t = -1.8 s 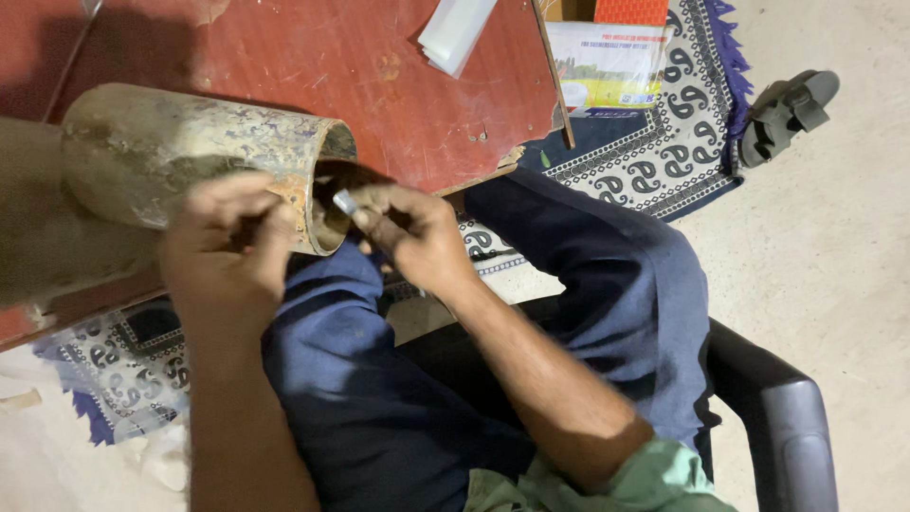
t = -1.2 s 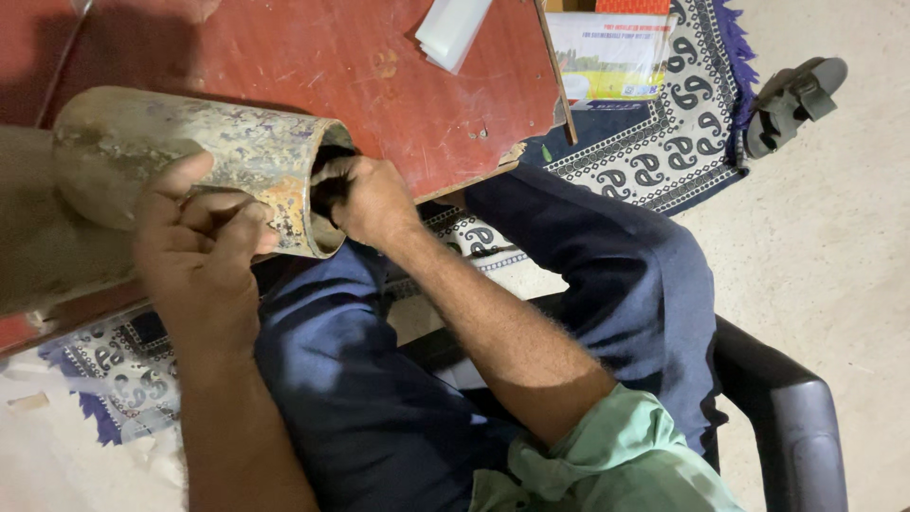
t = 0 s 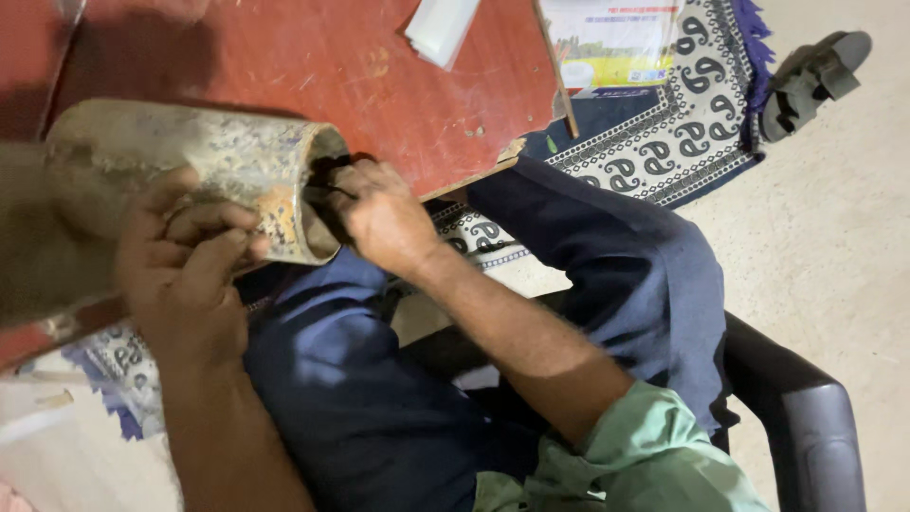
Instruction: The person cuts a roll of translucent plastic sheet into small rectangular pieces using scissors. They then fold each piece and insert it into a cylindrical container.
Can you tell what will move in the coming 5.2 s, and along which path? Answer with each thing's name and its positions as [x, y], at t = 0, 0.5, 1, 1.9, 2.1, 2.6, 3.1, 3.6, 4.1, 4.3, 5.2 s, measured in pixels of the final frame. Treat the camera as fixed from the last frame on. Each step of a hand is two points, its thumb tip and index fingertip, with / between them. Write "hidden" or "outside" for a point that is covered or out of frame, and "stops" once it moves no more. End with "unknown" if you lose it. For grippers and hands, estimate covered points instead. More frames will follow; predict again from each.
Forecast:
folded translucent plastic strip: [317, 192] [320, 193] [309, 189] [301, 189] [301, 188] [299, 186] hidden hidden hidden hidden hidden
left hand: [233, 232]/[193, 178] [234, 233]/[192, 179] [237, 235]/[192, 169] [233, 238]/[192, 173] [230, 237]/[193, 176] [227, 235]/[190, 172] [225, 238]/[190, 177] [226, 239]/[195, 180] [226, 226]/[199, 183] [248, 214]/[229, 187] [279, 194]/[268, 162]
right hand: [341, 223]/[336, 205] [342, 220]/[338, 200] [341, 215]/[333, 198] [324, 203]/[320, 194] [317, 209]/[313, 190] [327, 219]/[311, 191] [321, 212]/[302, 187] [320, 210]/[312, 190] [363, 190]/[361, 170] [432, 118]/[451, 90] [404, 120]/[412, 75]

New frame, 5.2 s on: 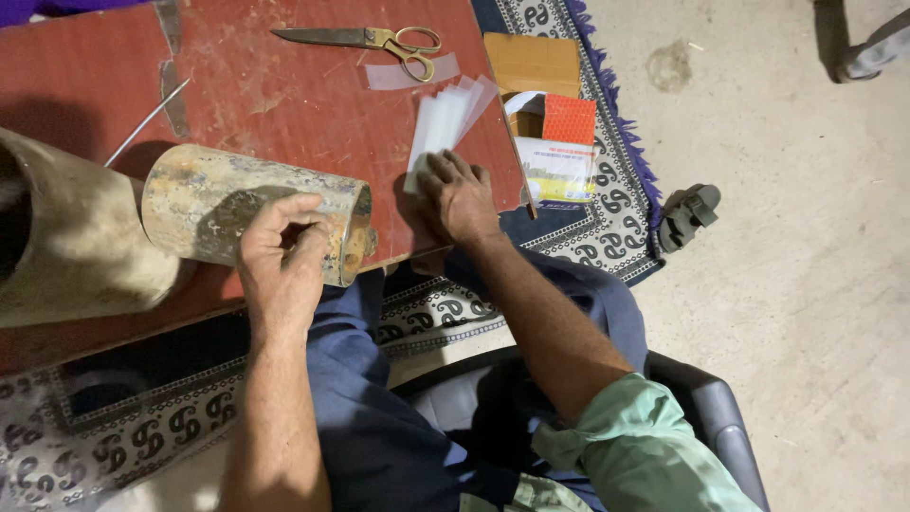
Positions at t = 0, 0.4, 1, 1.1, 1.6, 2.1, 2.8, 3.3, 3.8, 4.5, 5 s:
translucent plastic strip: hidden hidden [461, 249] [466, 234] [460, 209] [457, 180] [485, 295] [507, 373] [524, 413] [538, 420] [542, 412]
left hand: [319, 228]/[317, 203] [326, 220]/[321, 197] [405, 222]/[394, 201] [395, 220]/[390, 206] [435, 242]/[431, 233] [433, 238]/[434, 232] [469, 271]/[468, 229] [512, 325]/[526, 255] [523, 337]/[533, 327] [530, 346]/[535, 332] [539, 358]/[542, 330]
right hand: [409, 195]/[418, 166] [432, 179]/[437, 172] [460, 183]/[473, 185] [452, 183]/[469, 188] [445, 138]/[455, 152] [468, 141]/[470, 146] [513, 371]/[518, 358] [560, 322]/[573, 275] [557, 344]/[554, 326] [554, 345]/[550, 328] [565, 349]/[564, 335]

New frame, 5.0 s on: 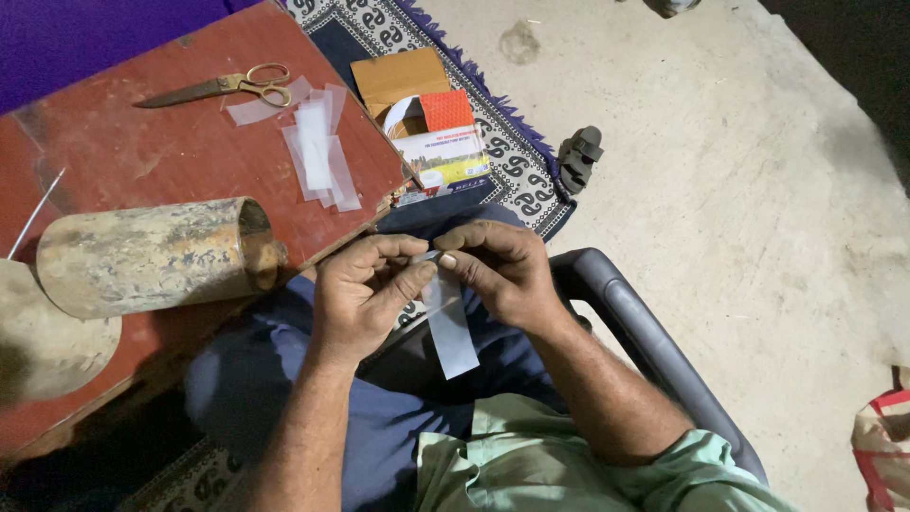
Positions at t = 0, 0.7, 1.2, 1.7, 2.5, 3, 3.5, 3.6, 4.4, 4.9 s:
translucent plastic strip: [448, 317] [446, 325] [447, 338] [434, 329] [430, 312] [412, 263] [448, 245] [440, 256] [444, 324] [444, 320]
left hand: [426, 272]/[422, 251] [428, 267]/[425, 263] [431, 263]/[424, 274] [421, 266]/[428, 276] [436, 278]/[428, 279] [408, 248]/[397, 246] [451, 271]/[434, 242] [425, 249]/[398, 213] [417, 265]/[419, 258] [427, 272]/[423, 256]
right hand: [447, 260]/[444, 249] [444, 262]/[445, 263] [443, 269]/[447, 261] [454, 276]/[436, 257] [449, 278]/[445, 271] [457, 237]/[458, 233] [460, 234]/[469, 216] [454, 246]/[463, 221] [441, 265]/[432, 255] [445, 265]/[439, 258]

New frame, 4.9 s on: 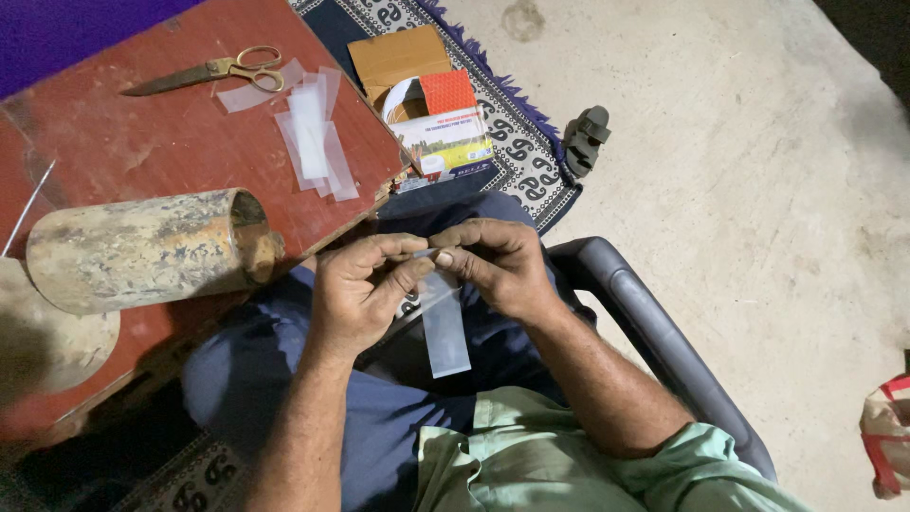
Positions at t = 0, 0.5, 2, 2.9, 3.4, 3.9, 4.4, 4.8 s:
translucent plastic strip: [444, 314] [442, 323] [438, 314] [425, 315] [414, 243] [364, 265] [282, 256] hidden
left hand: [425, 265]/[421, 248] [430, 258]/[423, 251] [432, 287]/[424, 300] [429, 258]/[423, 265] [408, 249]/[404, 239] [337, 253]/[339, 250] [165, 264]/[153, 254] [178, 280]/[133, 250]
right hand: [444, 258]/[438, 250] [445, 257]/[443, 258] [437, 278]/[420, 257] [452, 260]/[455, 253] [431, 242]/[425, 239] [354, 286]/[348, 240] [289, 272]/[288, 250] [271, 276]/[248, 261]

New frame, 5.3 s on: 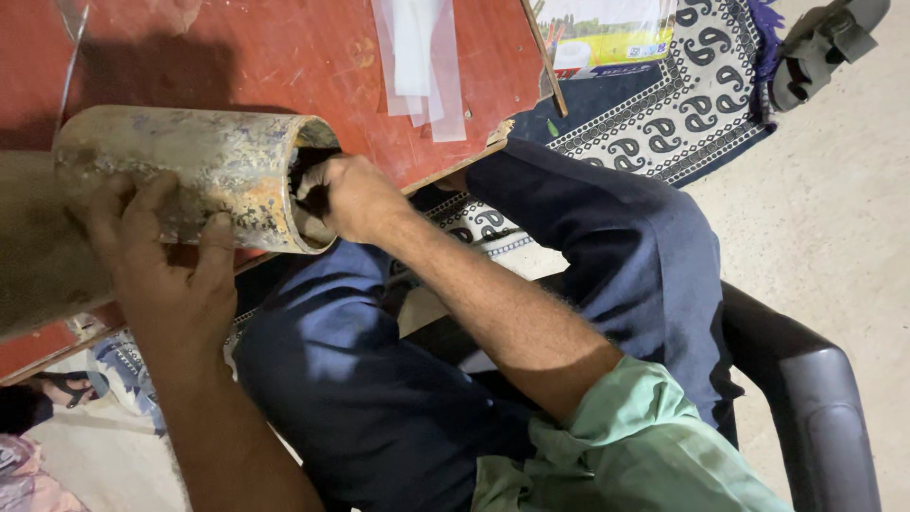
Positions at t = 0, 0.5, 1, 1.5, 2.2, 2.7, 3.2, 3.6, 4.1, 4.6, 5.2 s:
right hand: [318, 213]/[305, 187] [329, 206]/[301, 189] [307, 213]/[295, 181] [320, 223]/[332, 203] [339, 208]/[335, 193] [335, 215]/[335, 197] [322, 223]/[325, 202] [303, 224]/[319, 202] [298, 223]/[316, 201] [317, 213]/[323, 198] [318, 209]/[312, 187]

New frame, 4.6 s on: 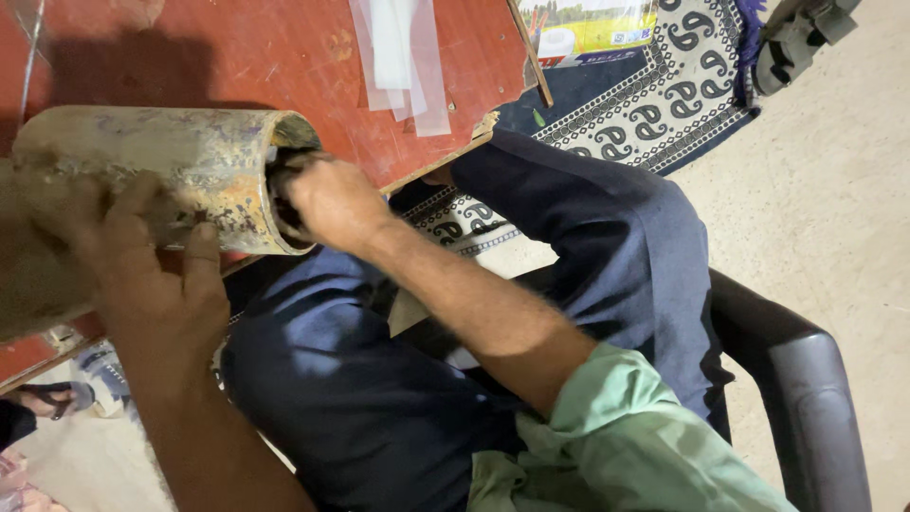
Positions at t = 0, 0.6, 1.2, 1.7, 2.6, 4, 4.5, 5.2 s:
translucent plastic strip: [428, 68] [428, 68] [429, 59] [449, 197] [458, 322] [554, 438] [561, 444] [558, 461]
left hand: [211, 234]/[148, 184] [212, 233]/[150, 187] [225, 218]/[159, 178] [318, 189]/[273, 128] [445, 261]/[464, 231] [543, 378]/[543, 374] [563, 395]/[564, 360] [561, 397]/[566, 379]
right hand: [300, 212]/[306, 196] [301, 208]/[294, 185] [441, 133]/[441, 97] [470, 226]/[481, 229] [487, 474]/[490, 409] [595, 365]/[589, 327] [600, 378]/[600, 352] [594, 392]/[594, 384]

